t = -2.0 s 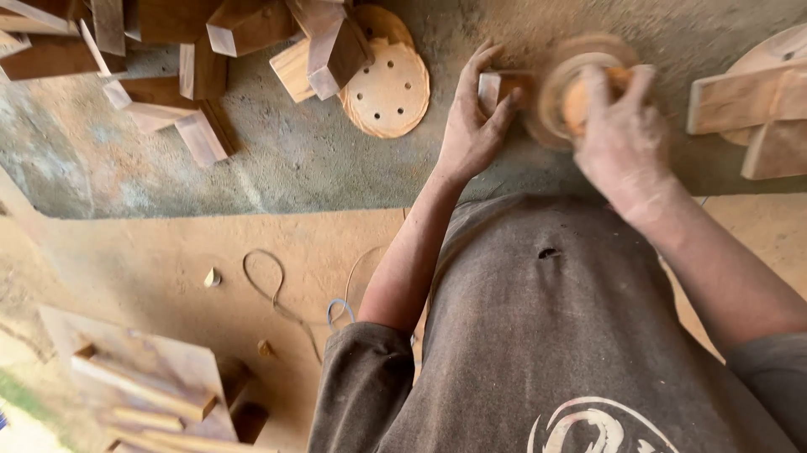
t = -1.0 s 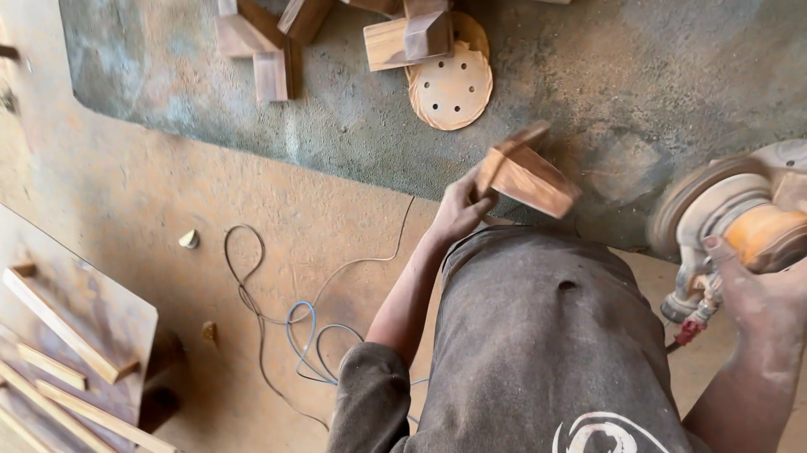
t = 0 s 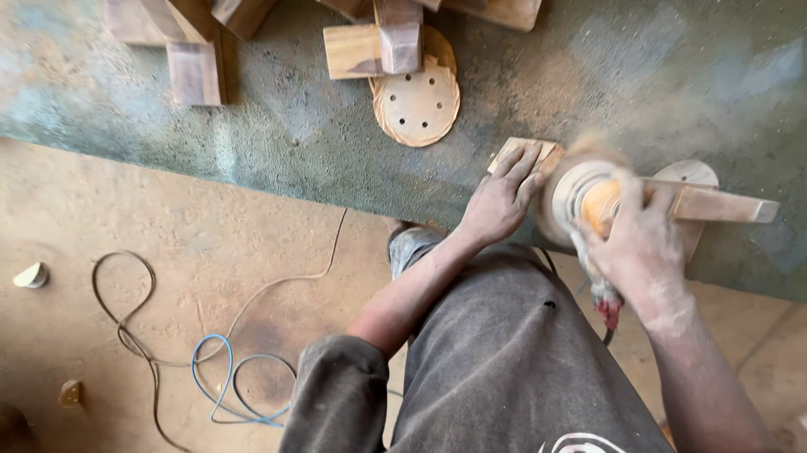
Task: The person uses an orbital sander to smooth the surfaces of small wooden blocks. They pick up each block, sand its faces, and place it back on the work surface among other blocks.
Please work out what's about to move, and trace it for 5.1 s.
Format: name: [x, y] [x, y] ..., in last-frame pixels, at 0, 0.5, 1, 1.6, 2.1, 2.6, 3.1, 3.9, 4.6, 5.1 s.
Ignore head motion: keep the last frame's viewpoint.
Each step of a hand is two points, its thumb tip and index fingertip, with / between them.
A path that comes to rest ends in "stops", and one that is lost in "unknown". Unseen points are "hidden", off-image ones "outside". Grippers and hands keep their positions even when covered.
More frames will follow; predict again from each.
orange orbital sander: [595, 201] [588, 205] [597, 184] [633, 216] [600, 198] [650, 229] [611, 223] [659, 267] [637, 245] [640, 210]
angled wooden leg block: [532, 159] [532, 157] [531, 156] [544, 163] [533, 159] [546, 164] [541, 165] [533, 153] [503, 150] [512, 157]
black air hose with red tape: [609, 330] [583, 350] [577, 349] [650, 346] [655, 318] [648, 317] [647, 328] [649, 378] [615, 346] [688, 343]
left hand: [541, 177]/[535, 145] [543, 177]/[540, 143] [535, 174]/[534, 141] [523, 176]/[522, 148] [528, 187]/[527, 155] [525, 183]/[526, 153] [529, 186]/[528, 156] [491, 161]/[481, 130] [481, 204]/[463, 161] [496, 179]/[488, 139]
right hand: [571, 229]/[619, 170] [565, 232]/[622, 174] [576, 211]/[640, 165] [624, 246]/[659, 188] [600, 234]/[622, 180] [651, 274]/[667, 208] [608, 264]/[626, 207] [640, 288]/[688, 249] [621, 264]/[677, 239] [620, 245]/[669, 180]

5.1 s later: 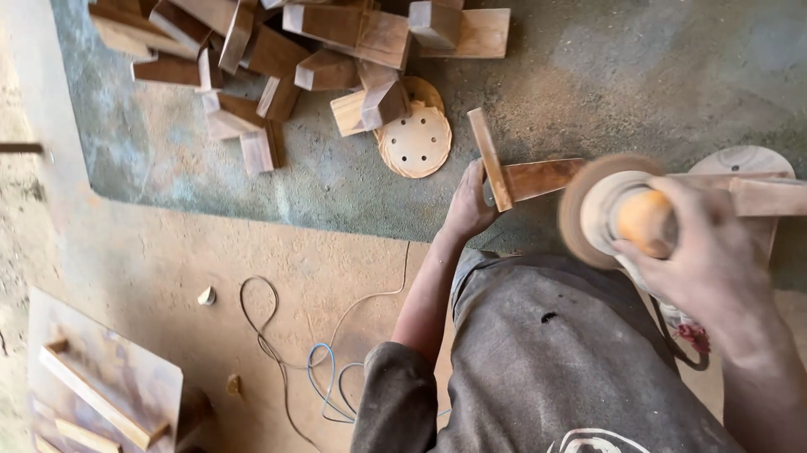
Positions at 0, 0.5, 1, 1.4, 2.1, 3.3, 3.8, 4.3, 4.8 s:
orange orbital sander: [628, 216] [573, 191] [568, 177] [595, 212] [633, 235] [721, 229] [593, 213] [533, 160] [530, 188]
angled wooden leg block: [511, 174] [512, 160] [520, 161] [531, 172] [528, 191] [523, 187] [491, 163] [481, 146] [469, 144]
black air hose with red tape: [691, 362] [624, 341] [597, 328] [617, 316] hidden [673, 353] [605, 330] [543, 259] [599, 279]
left hand: [508, 195]/[492, 158] [508, 186]/[506, 157] [514, 196]/[513, 159] [515, 213]/[515, 161] [503, 218]/[508, 168] [498, 194]/[498, 154] [463, 190]/[452, 151] [489, 170]/[469, 140] [484, 155]/[457, 140]
right hand: [612, 254]/[655, 181] [566, 223]/[580, 161] [553, 212]/[586, 148] [591, 246]/[606, 183] [627, 278]/[650, 222] [706, 265]/[774, 201] [574, 241]/[612, 182] [521, 186]/[553, 139] [532, 211]/[545, 174]

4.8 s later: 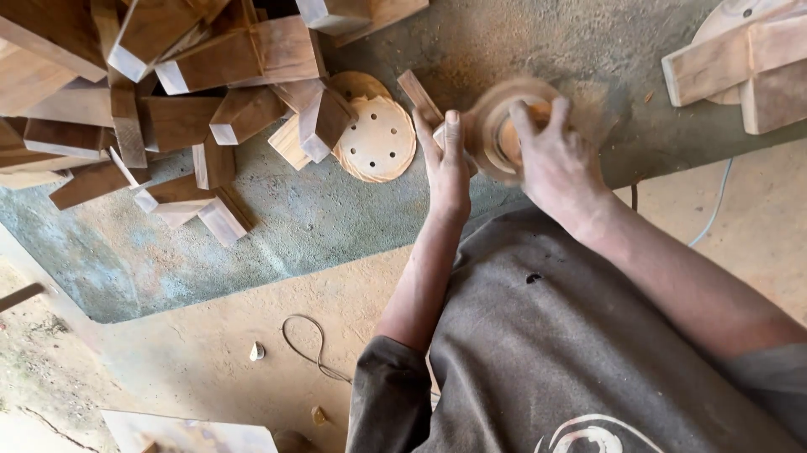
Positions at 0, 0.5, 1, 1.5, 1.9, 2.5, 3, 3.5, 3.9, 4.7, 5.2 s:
orange orbital sander: [517, 131] [512, 102] [502, 92] [645, 110] [616, 126] [533, 131] [606, 124] [707, 131] [689, 136] [694, 145] [675, 128]
angled wooden leg block: [431, 113] [430, 111] [430, 108] [474, 117] [479, 110] [457, 99] [486, 108] [481, 112] [482, 116] [534, 90] [501, 115]
black air hose with red tape: [633, 198] [641, 215] [649, 233] [657, 250] [666, 266] [686, 259] [703, 253] [709, 264] [688, 259] [678, 269] [696, 287]
left hand: [453, 120]/[417, 113] [464, 113]/[408, 109] [471, 112]/[410, 102] [445, 149]/[415, 103] [507, 169]/[471, 117] [495, 146]/[472, 110] [509, 155]/[473, 110] [486, 156]/[464, 111] [492, 190]/[470, 152] [516, 112]/[502, 88] [467, 178]/[453, 149]
right hand: [529, 154]/[526, 108] [525, 118]/[515, 65] [521, 109]/[507, 52] [629, 135]/[692, 67] [612, 162]/[650, 90] [550, 173]/[540, 108] [613, 168]/[625, 90] [697, 165]/[771, 104] [680, 169]/[747, 115] [677, 174]/[756, 125] [654, 169]/[723, 94]

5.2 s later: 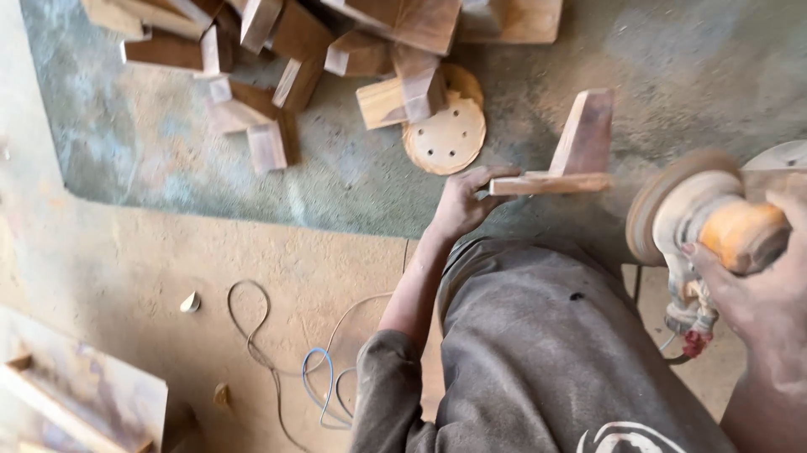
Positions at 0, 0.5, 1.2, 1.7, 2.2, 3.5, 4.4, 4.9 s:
orange orbital sander: [709, 220] [562, 193] [579, 202] [640, 202] [612, 200] [697, 217] [603, 199] [606, 178]
angled wooden leg block: [570, 157] [582, 120] [614, 130] [593, 151] [613, 128] [565, 174] [538, 155] [546, 157]
black air hose with red tape: [681, 357] [654, 319] [660, 322] [676, 336] [671, 336] [690, 342] [660, 319] [661, 308]
left hand: [514, 200]/[516, 169] [521, 196]/[524, 177] [535, 206]/[544, 182] [532, 210]/[545, 184] [537, 210]/[542, 188] [500, 220]/[511, 204] [524, 187]/[530, 170] [521, 193]/[535, 173]
right hand: [680, 247]/[755, 207] [555, 228]/[570, 165] [578, 242]/[604, 165] [634, 243]/[671, 174] [612, 247]/[648, 175] [686, 248]/[745, 207] [599, 243]/[634, 177] [602, 218]/[626, 150]

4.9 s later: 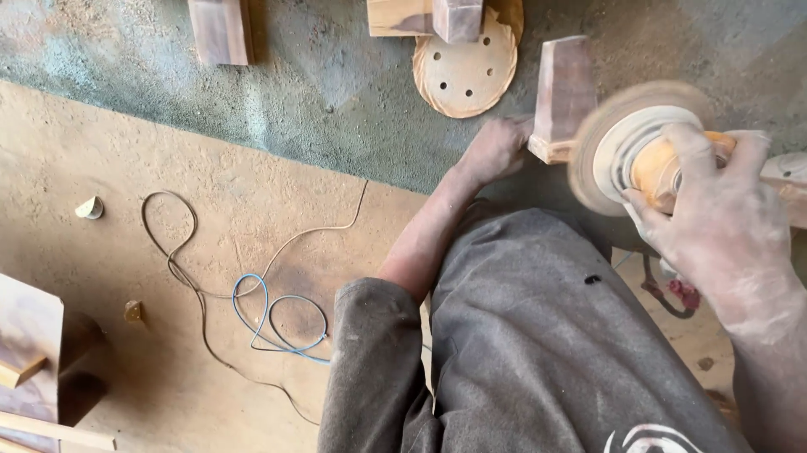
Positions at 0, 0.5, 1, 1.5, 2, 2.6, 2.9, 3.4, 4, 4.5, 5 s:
orange orbital sander: [648, 156] [595, 160] [673, 158] [578, 172] [728, 216] [666, 248] [663, 240] [665, 254] [653, 231] [625, 185] [735, 200]
angled wooden leg block: [562, 113] [563, 82] [569, 124] [542, 103] [544, 136] [539, 130] [542, 131] [554, 155] [571, 170] [561, 172] [570, 140]
black air hose with red tape: [668, 305] [670, 305] [672, 305] [664, 330] [658, 348] [611, 336] [611, 329] [615, 345] [636, 347] [662, 329] [686, 312]
left hand: [523, 149]/[546, 130] [536, 155]/[542, 133] [521, 154]/[540, 134] [519, 159]/[524, 143] [505, 156]/[510, 142] [452, 139]/[472, 90] [530, 192]/[531, 138] [511, 216]/[542, 185] [532, 186]/[523, 159] [536, 167]/[552, 145] [522, 148]/[515, 123]
right hand: [629, 200]/[684, 129] [591, 212]/[613, 150] [650, 207]/[720, 136] [575, 208]/[585, 168] [711, 219]/[800, 177] [642, 266]/[712, 252] [637, 261]/[706, 248] [640, 273]/[709, 257] [625, 252]/[694, 212] [617, 203]/[618, 163] [709, 229]/[788, 185]

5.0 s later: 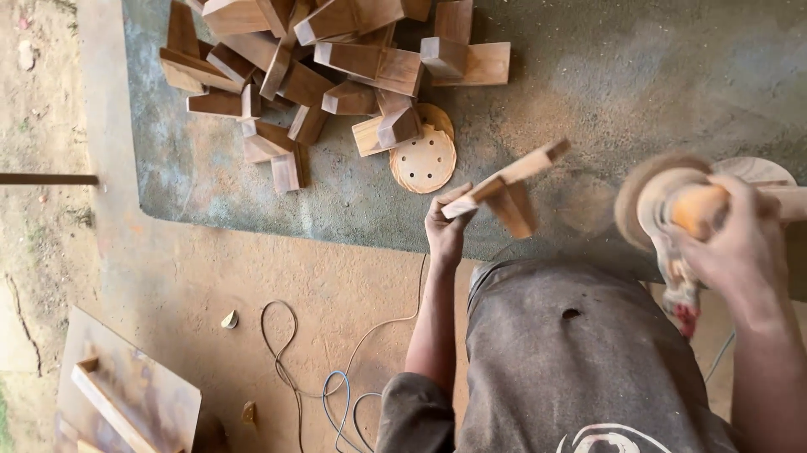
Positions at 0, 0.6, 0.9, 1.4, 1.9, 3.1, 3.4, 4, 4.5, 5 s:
orange orbital sander: [678, 206] [682, 235] [660, 235] [672, 235] [680, 229] [669, 233] outside outside outside [729, 191]
angled wooden leg block: [504, 189] [514, 190] [514, 189] [523, 188] [359, 62] [310, 144] stops
black air hose with red tape: [685, 325] hidden hidden hidden hidden [677, 335] [671, 318] [607, 280] [558, 233] [550, 320]
left hand: [474, 203]/[465, 188] [476, 233]/[468, 218] [484, 231]/[469, 215] [498, 207]/[494, 197] [398, 122]/[369, 92] [358, 165]/[349, 173] [515, 221]/[512, 193] [567, 281]/[553, 271] [438, 266]/[445, 269] [453, 264]/[443, 274]
right hand: [667, 237]/[720, 182] [674, 261]/[730, 224] [652, 261]/[700, 211] [659, 258]/[714, 210] [656, 246]/[715, 180] [654, 254]/[718, 207] [789, 245]/outside unknown

